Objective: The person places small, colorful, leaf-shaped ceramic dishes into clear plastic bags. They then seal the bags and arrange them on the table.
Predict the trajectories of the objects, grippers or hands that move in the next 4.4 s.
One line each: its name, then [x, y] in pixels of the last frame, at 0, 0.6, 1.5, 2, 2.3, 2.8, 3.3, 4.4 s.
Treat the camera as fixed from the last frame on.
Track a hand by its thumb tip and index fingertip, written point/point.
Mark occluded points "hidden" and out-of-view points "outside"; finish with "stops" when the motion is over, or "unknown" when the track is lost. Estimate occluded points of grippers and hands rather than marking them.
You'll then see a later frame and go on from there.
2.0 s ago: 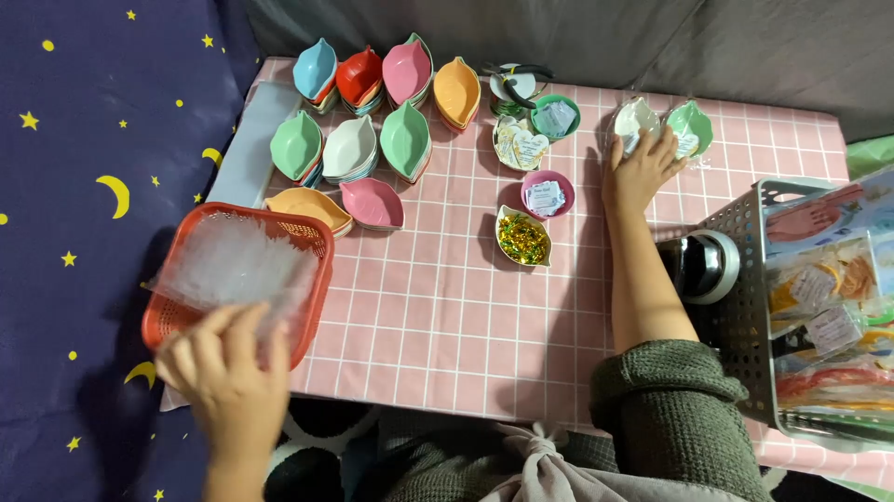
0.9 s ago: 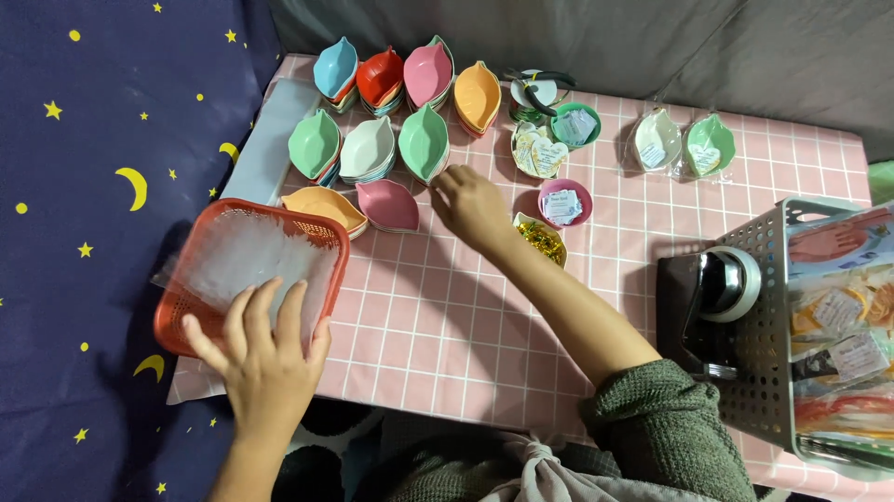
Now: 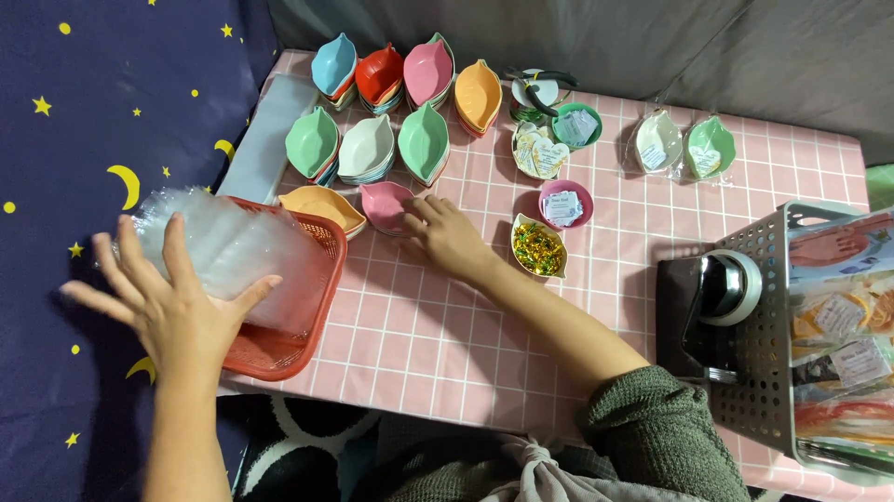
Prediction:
pink leaf-shaped dish: [386, 205] [391, 209] [378, 208] [384, 212] [396, 198] [421, 194] [470, 174] [737, 175]
single clear plastic bag: hidden hidden hidden hidden hidden [330, 293] [346, 293] [594, 219]
stack of clear plastic bags: [230, 255] [237, 277] [246, 276] stops
left hand: [273, 275]/[170, 222] [239, 260]/[198, 225] [353, 341]/[320, 340] [293, 323]/[293, 333] [306, 309]/[316, 324] [308, 325]/[310, 340] [333, 361]/[330, 344] [599, 216]/[586, 203]
right hand: [394, 243]/[398, 217] [354, 272]/[346, 264] [386, 183]/[388, 184] [389, 177]/[392, 182] [406, 170]/[398, 154] [431, 166]/[430, 147] [496, 150]/[492, 143] [821, 147]/[828, 137]

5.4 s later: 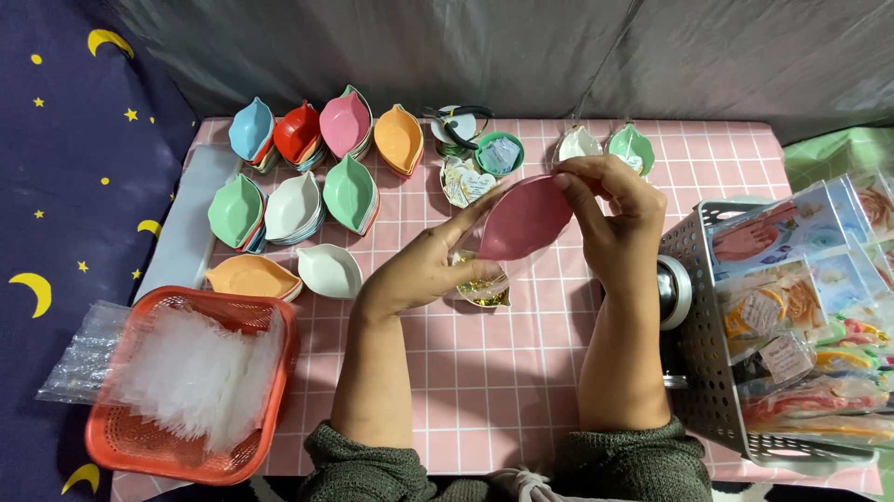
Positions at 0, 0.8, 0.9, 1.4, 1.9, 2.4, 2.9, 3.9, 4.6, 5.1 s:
pink leaf-shaped dish: [525, 218] [497, 221] [491, 222] [432, 218] [437, 247] [439, 250] [442, 251] [451, 243] [478, 243] [512, 254]
single clear plastic bag: [492, 240] [489, 239] [484, 240] [430, 238] [435, 258] [437, 262] [439, 263] [452, 228] [478, 229] [508, 241]
heart-shaped paper tag: hidden hidden hidden hidden [477, 186] [443, 211] [440, 259] [446, 250] [473, 254] [510, 264]
left hand: [509, 268]/[507, 184] [495, 231]/[504, 202] [493, 225]/[501, 199] [415, 220]/[417, 220] [406, 235]/[430, 233] [410, 236]/[430, 235] [413, 234]/[432, 241] [396, 185]/[434, 167] [422, 186]/[459, 172] [479, 205]/[490, 195]
right hand: [559, 170]/[556, 169] [523, 180]/[524, 171] [511, 179]/[512, 172] [489, 184]/[495, 173] [493, 178]/[487, 173] [462, 204]/[452, 195] [447, 227]/[447, 223] [496, 185]/[489, 167] [517, 189]/[516, 190] [501, 218]/[513, 185]

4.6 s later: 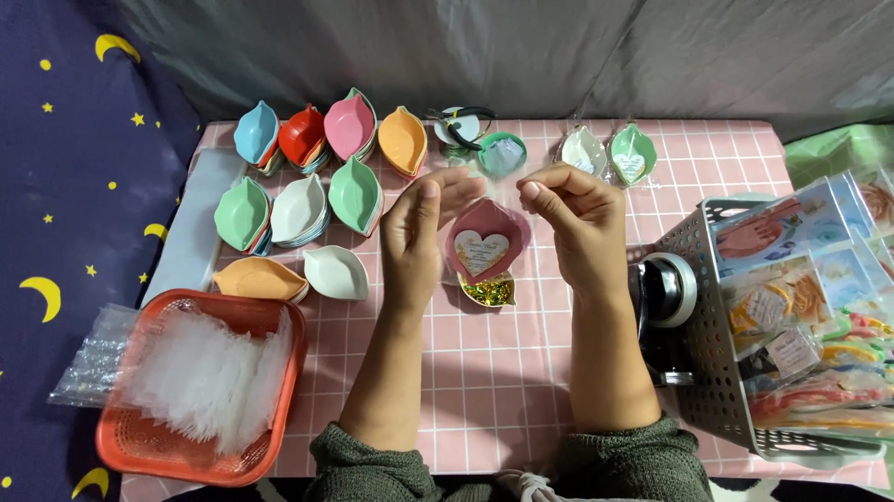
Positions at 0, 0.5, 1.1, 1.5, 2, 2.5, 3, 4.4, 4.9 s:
pink leaf-shaped dish: [485, 241] [519, 252] [496, 256] [492, 261] [487, 257] [484, 257] [481, 252] stops
single clear plastic bag: [485, 227] [515, 239] [492, 245] [488, 248] [485, 245] [481, 246] stops
heart-shaped paper tag: [481, 252] [517, 262] [493, 263] [486, 272] [485, 267] [478, 267] [477, 260] stops
left hand: [430, 185]/[465, 171] [486, 204]/[497, 194] [455, 212]/[454, 207] [466, 218]/[460, 203] [463, 218]/[461, 209] [452, 214]/[449, 215] [454, 210]/[456, 205] [448, 213]/[444, 214] [450, 215]/[455, 206]
right hand: [523, 188]/[522, 189] [508, 216]/[519, 183] [481, 223]/[500, 215] [487, 213]/[497, 188] [485, 220]/[496, 166] [467, 217]/[458, 209] [472, 210]/[464, 203] [462, 214]/[458, 205] [464, 212]/[460, 208]

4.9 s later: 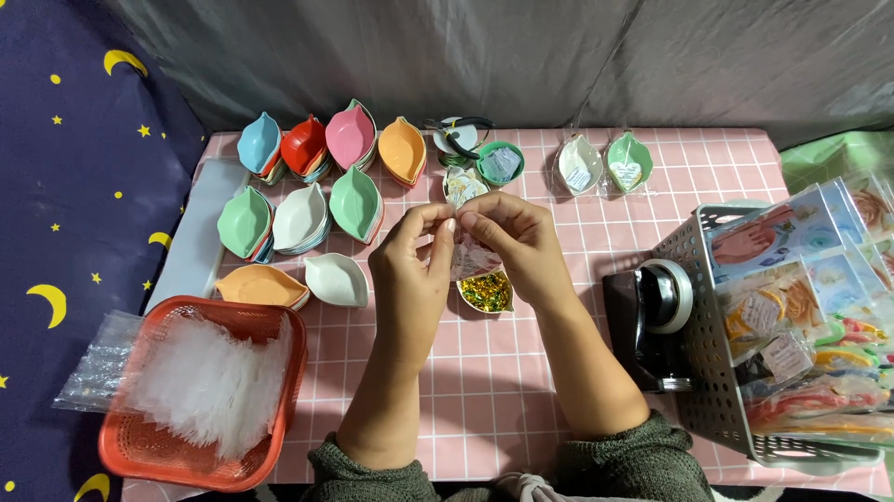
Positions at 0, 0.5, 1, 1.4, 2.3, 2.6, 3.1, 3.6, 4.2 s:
right hand: [461, 219]/[457, 216] [471, 203]/[451, 210] [472, 209]/[456, 197] [453, 221]/[446, 218] [455, 211]/[444, 210] [463, 205]/[446, 206] [462, 214]/[446, 210] [462, 211]/[454, 217] [465, 209]/[456, 213]

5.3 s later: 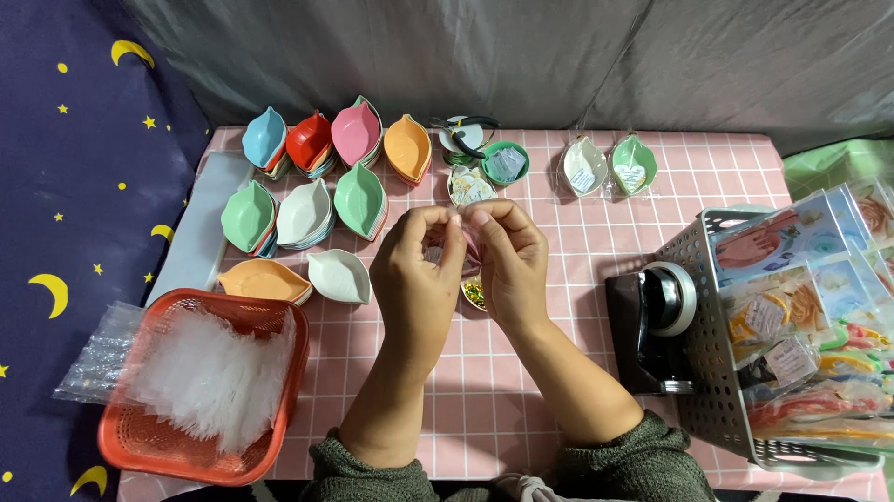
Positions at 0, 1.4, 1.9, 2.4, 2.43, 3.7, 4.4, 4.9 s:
pink leaf-shaped dish: [469, 252] [463, 269] [466, 266] [472, 276] [478, 277] [450, 267] [462, 287] [478, 290]
single clear plastic bag: [468, 248] [462, 263] [465, 258] [472, 273] [478, 275] [448, 268] [459, 287] [430, 325]
heart-shaped paper tag: hidden hidden hidden hidden hidden [447, 289] [454, 303] [477, 302]
left hand: [455, 221]/[453, 225] [451, 211]/[452, 219] [450, 205]/[458, 231] [483, 229]/[506, 213] [487, 233]/[510, 217] [442, 208]/[464, 210] [484, 241]/[495, 246] [483, 233]/[488, 246]
right hand: [477, 215]/[468, 213] [465, 224]/[462, 213] [458, 229]/[462, 219] [487, 223]/[492, 225] [490, 223]/[496, 224] [495, 293]/[494, 284] [501, 252]/[498, 250] [501, 234]/[508, 230]

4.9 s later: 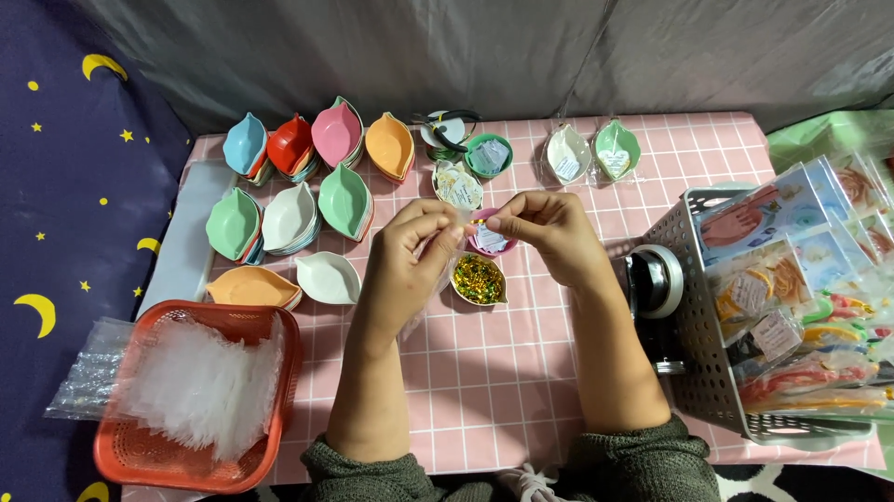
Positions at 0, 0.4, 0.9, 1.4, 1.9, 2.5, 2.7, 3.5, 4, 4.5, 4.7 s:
pink leaf-shaped dish: [462, 283] [476, 284] [495, 287] [487, 276] [496, 271] [515, 305] [511, 302] [505, 304] [500, 263] [511, 260] [525, 259]
single clear plastic bag: [416, 321] [476, 284] [495, 287] [487, 276] [495, 269] [512, 305] [509, 302] [504, 301] [497, 259] [508, 255] [522, 255]
heart-shaped paper tag: [462, 295] [480, 294] [484, 291] [488, 289] [500, 303] [513, 319] [511, 316] [511, 322] [507, 276] [522, 272] [533, 273]
gold twist tie: [479, 222] [502, 266] [501, 251] [492, 236] [505, 247] [518, 257] [507, 243] [495, 242] [478, 228] [485, 224] [490, 222]
left hand: [463, 226]/[469, 239] [485, 239]/[494, 244] [491, 246]/[503, 253] [478, 243]/[491, 230] [477, 246]/[494, 239] [496, 272]/[517, 269] [491, 256]/[508, 254] [485, 237]/[491, 236] [467, 226]/[478, 218] [470, 219]/[470, 210] [481, 212]/[483, 208]
right hand: [484, 226]/[491, 222] [508, 270]/[512, 261] [505, 256]/[509, 255] [498, 244]/[494, 236] [508, 234]/[509, 238] [510, 258]/[508, 263] [502, 248]/[502, 234] [501, 243]/[502, 246] [494, 260]/[496, 222] [507, 244]/[498, 224] [521, 242]/[511, 221]

